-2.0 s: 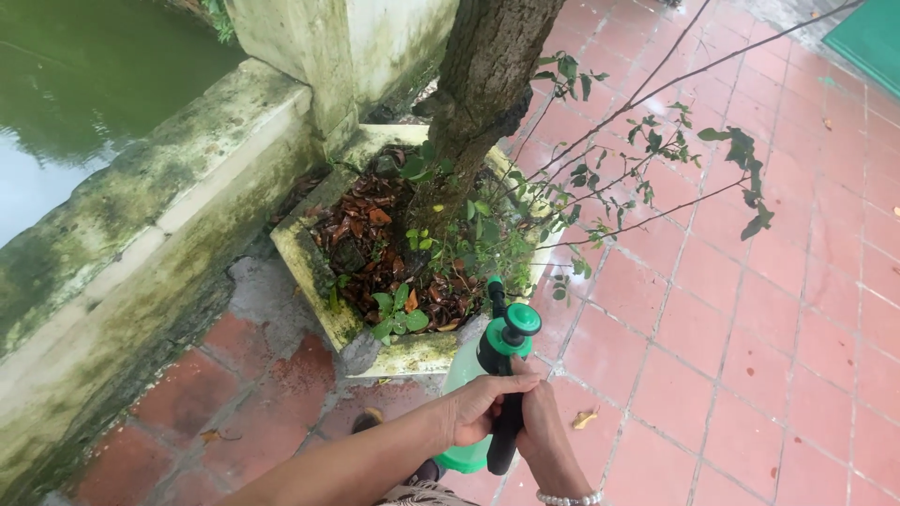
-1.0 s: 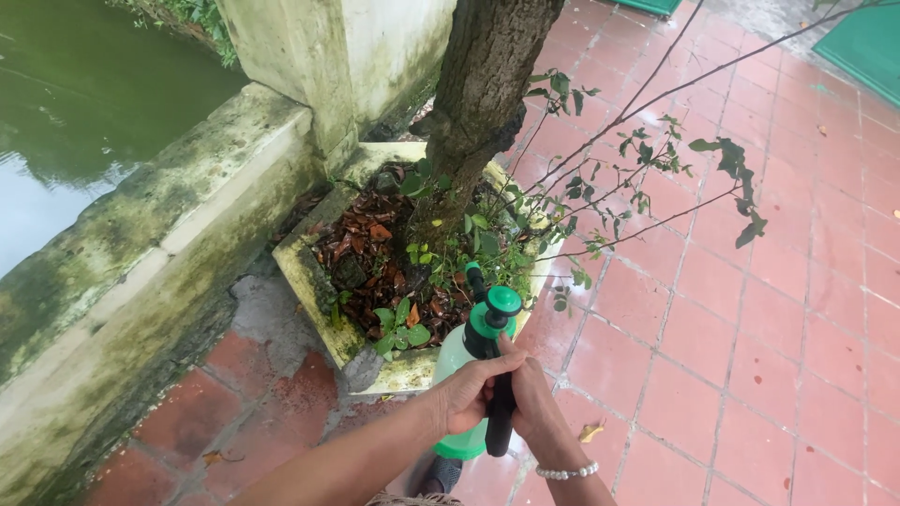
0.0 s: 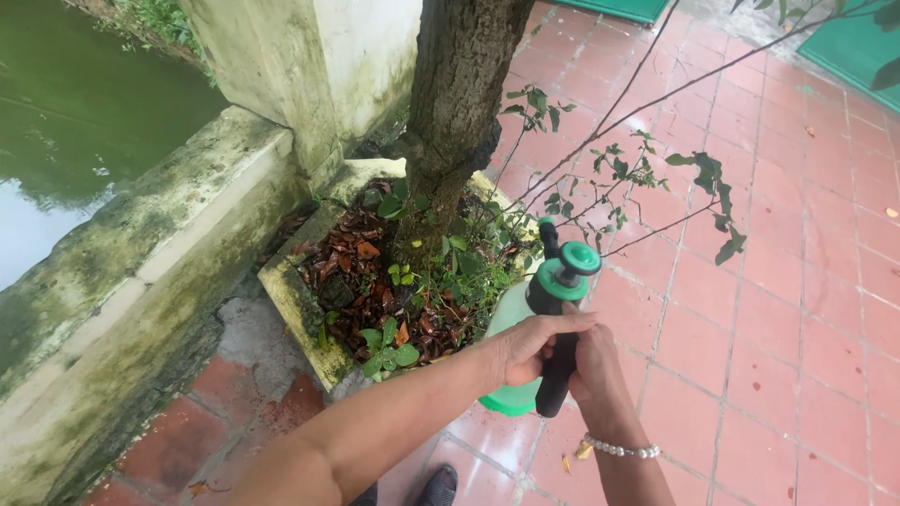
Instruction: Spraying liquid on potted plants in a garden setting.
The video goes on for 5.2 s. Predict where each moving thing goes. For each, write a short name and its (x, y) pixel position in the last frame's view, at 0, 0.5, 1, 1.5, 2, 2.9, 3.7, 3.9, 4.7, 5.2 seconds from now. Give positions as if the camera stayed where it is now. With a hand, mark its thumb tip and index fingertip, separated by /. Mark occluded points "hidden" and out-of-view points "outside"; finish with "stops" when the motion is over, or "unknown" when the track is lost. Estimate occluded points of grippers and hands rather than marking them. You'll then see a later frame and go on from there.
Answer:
green and black pump sprayer bottle: (541, 318) (463, 381) (412, 408) (417, 408) (452, 352) (511, 362) (411, 397) (404, 398) (493, 328) (528, 337)
left hand: (587, 318)/(577, 334) (496, 373)/(491, 391) (433, 399)/(430, 423) (440, 401)/(437, 424) (481, 335)/(473, 359) (549, 348)/(529, 373) (436, 380)/(438, 410) (430, 380)/(431, 410) (534, 310)/(534, 336) (576, 328)/(581, 351)
right hand: (573, 303)/(557, 314) (488, 365)/(477, 385) (430, 388)/(424, 417) (436, 385)/(426, 424) (476, 326)/(467, 353) (541, 346)/(529, 366) (438, 371)/(427, 411) (428, 370)/(420, 410) (525, 308)/(513, 325) (563, 324)/(548, 335)

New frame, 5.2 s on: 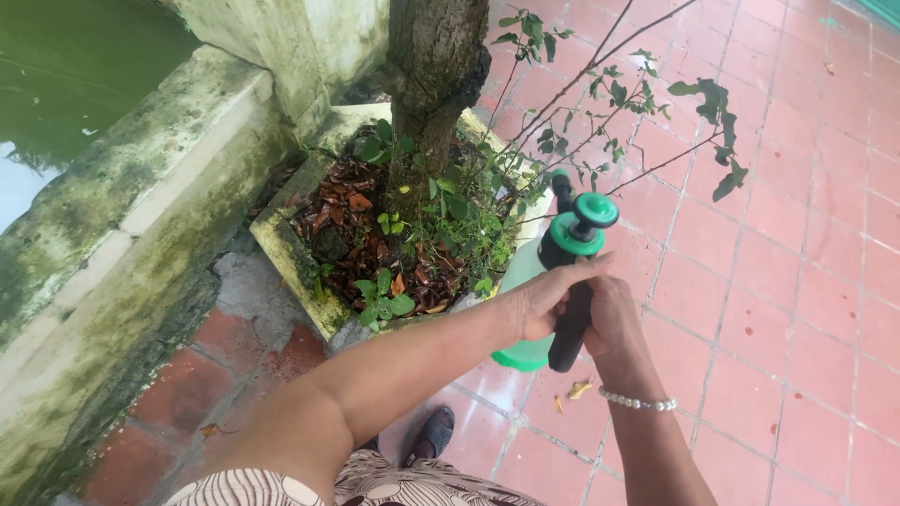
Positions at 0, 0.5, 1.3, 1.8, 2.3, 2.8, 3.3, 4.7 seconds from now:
green and black pump sprayer bottle: (553, 273) (472, 340) (431, 344) (480, 278) (568, 234) (513, 310) (444, 335) (557, 236)
left hand: (605, 261)/(607, 285) (508, 326)/(505, 347) (458, 323)/(463, 351) (522, 259)/(519, 285) (621, 219)/(611, 247) (556, 294)/(549, 318) (474, 317)/(489, 342) (610, 225)/(607, 254)
right hand: (588, 260)/(572, 271) (500, 322)/(491, 340) (453, 316)/(445, 356) (509, 255)/(499, 278) (603, 220)/(585, 242) (543, 292)/(532, 310) (467, 311)/(459, 346) (591, 224)/(576, 244)

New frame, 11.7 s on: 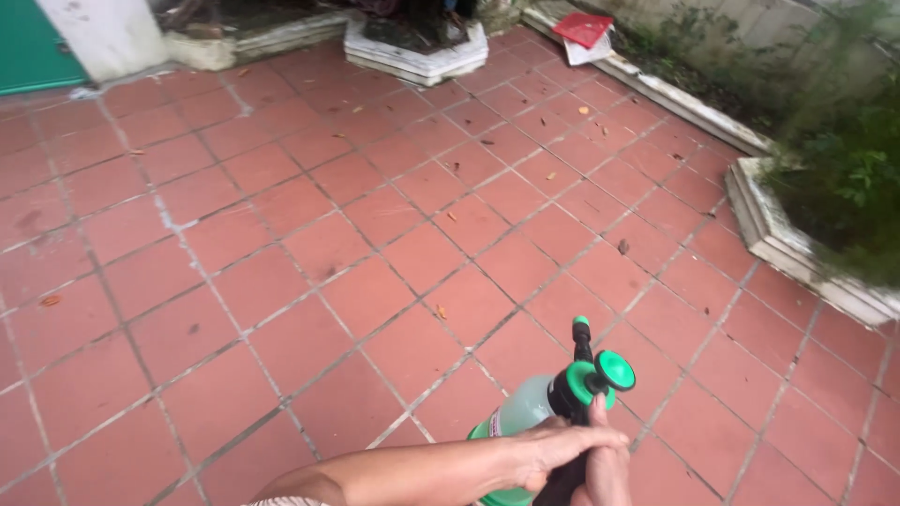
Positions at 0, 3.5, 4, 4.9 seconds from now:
green and black pump sprayer bottle: (553, 416) hidden hidden (681, 5)

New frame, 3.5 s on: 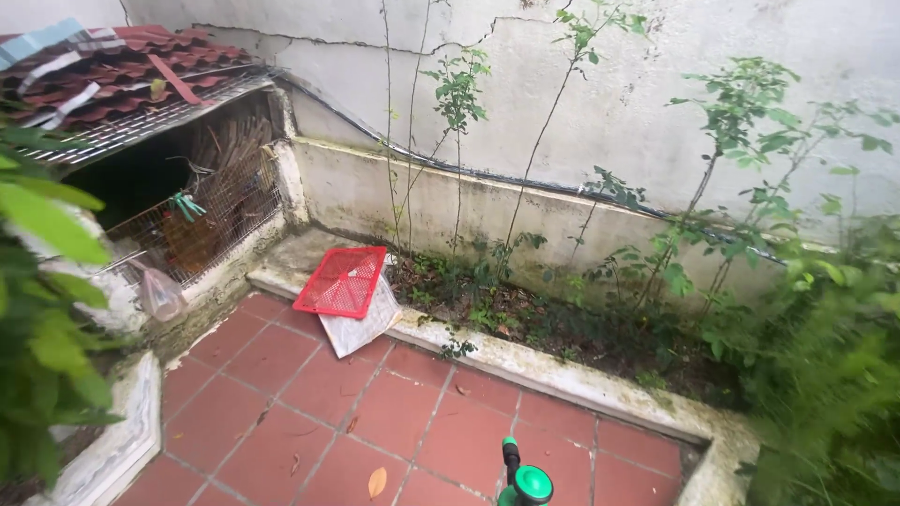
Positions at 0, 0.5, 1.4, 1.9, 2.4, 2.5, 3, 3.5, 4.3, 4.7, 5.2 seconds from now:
green and black pump sprayer bottle: hidden hidden (507, 353) (497, 342) (505, 343) (514, 345) (609, 389) (669, 389) (566, 385) (515, 349) (497, 324)

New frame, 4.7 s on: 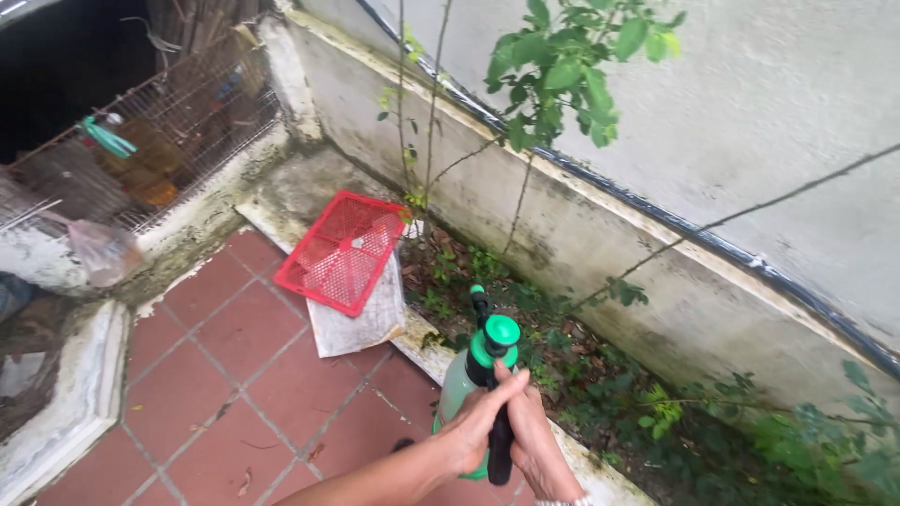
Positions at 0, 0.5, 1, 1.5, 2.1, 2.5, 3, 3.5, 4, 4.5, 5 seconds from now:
green and black pump sprayer bottle: (480, 385) (465, 324) (495, 339) (557, 390) (612, 395) (633, 401) (582, 396) (490, 373) (447, 328) (442, 330) (468, 341)
left hand: (520, 378)/(529, 394) (496, 307)/(502, 326) (530, 321)/(536, 340) (609, 390)/(603, 414) (671, 413)/(661, 430) (691, 429)/(672, 442) (631, 404)/(624, 423) (527, 367)/(537, 386) (476, 313)/(490, 330) (475, 313)/(486, 327) (505, 333)/(514, 351)
right hand: (503, 366)/(486, 380) (479, 305)/(467, 320) (514, 322)/(500, 331) (586, 382)/(564, 385) (645, 387)/(620, 388) (669, 404)/(644, 399) (632, 389)/(595, 384) (519, 352)/(498, 369) (463, 301)/(451, 327) (463, 305)/(450, 320) (495, 324)/(479, 330)

